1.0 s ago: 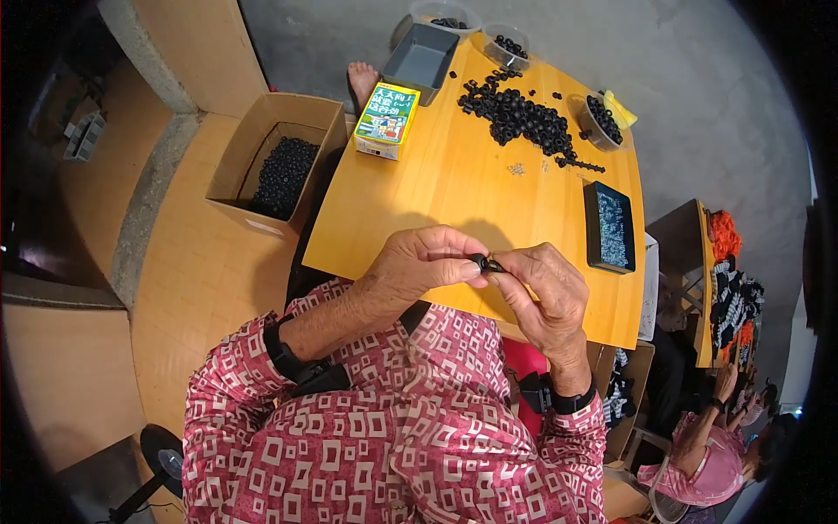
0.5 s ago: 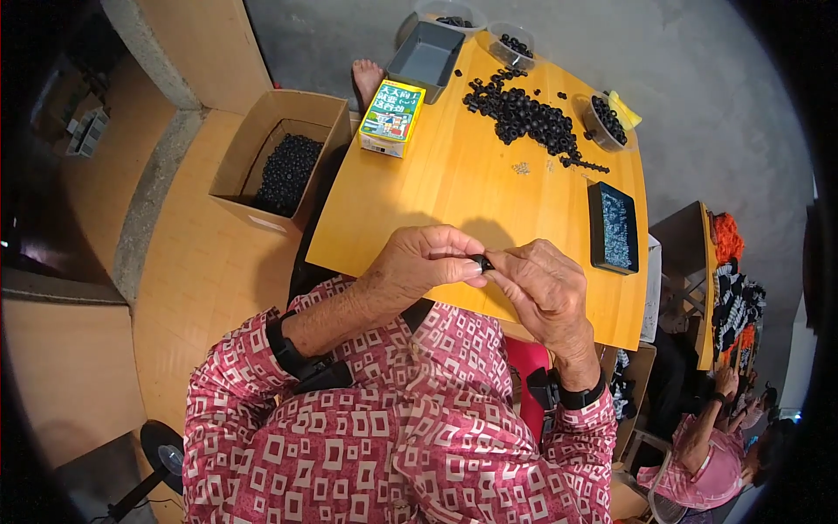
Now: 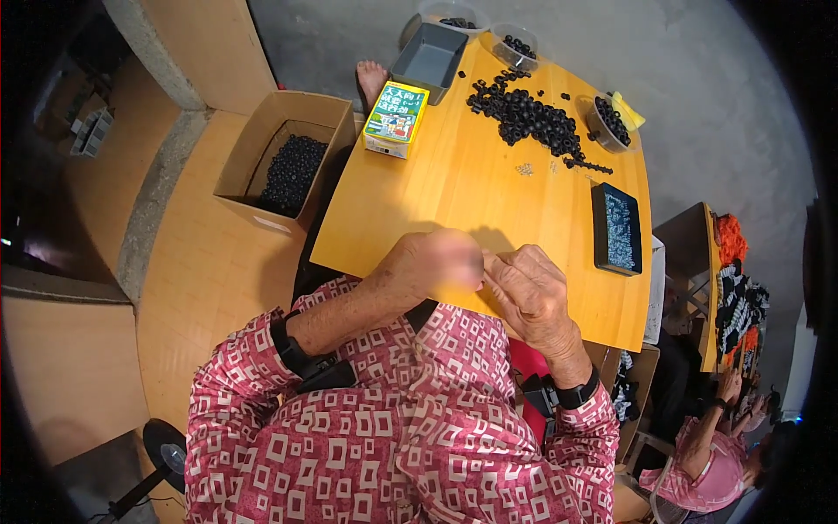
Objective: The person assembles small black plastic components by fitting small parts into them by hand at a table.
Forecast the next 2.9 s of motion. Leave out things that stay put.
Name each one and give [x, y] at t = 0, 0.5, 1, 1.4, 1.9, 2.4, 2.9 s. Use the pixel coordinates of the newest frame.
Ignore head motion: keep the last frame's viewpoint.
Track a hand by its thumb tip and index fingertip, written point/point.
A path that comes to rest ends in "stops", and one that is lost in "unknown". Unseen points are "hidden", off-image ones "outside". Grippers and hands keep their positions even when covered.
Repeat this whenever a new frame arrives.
small black plastic component: [477, 265] [478, 258] stops
left hand: [472, 266]/[483, 259] [473, 275]/[482, 277] [471, 253]/[479, 257] [471, 253]/[477, 255] [469, 259]/[472, 260] [472, 249]/[478, 254] [471, 251]/[475, 255]
right hand: [488, 280]/[486, 255] [487, 290]/[481, 261] [465, 271]/[484, 235] [467, 271]/[481, 237] [468, 271]/[484, 247] [466, 269]/[481, 237] [466, 268]/[480, 233]

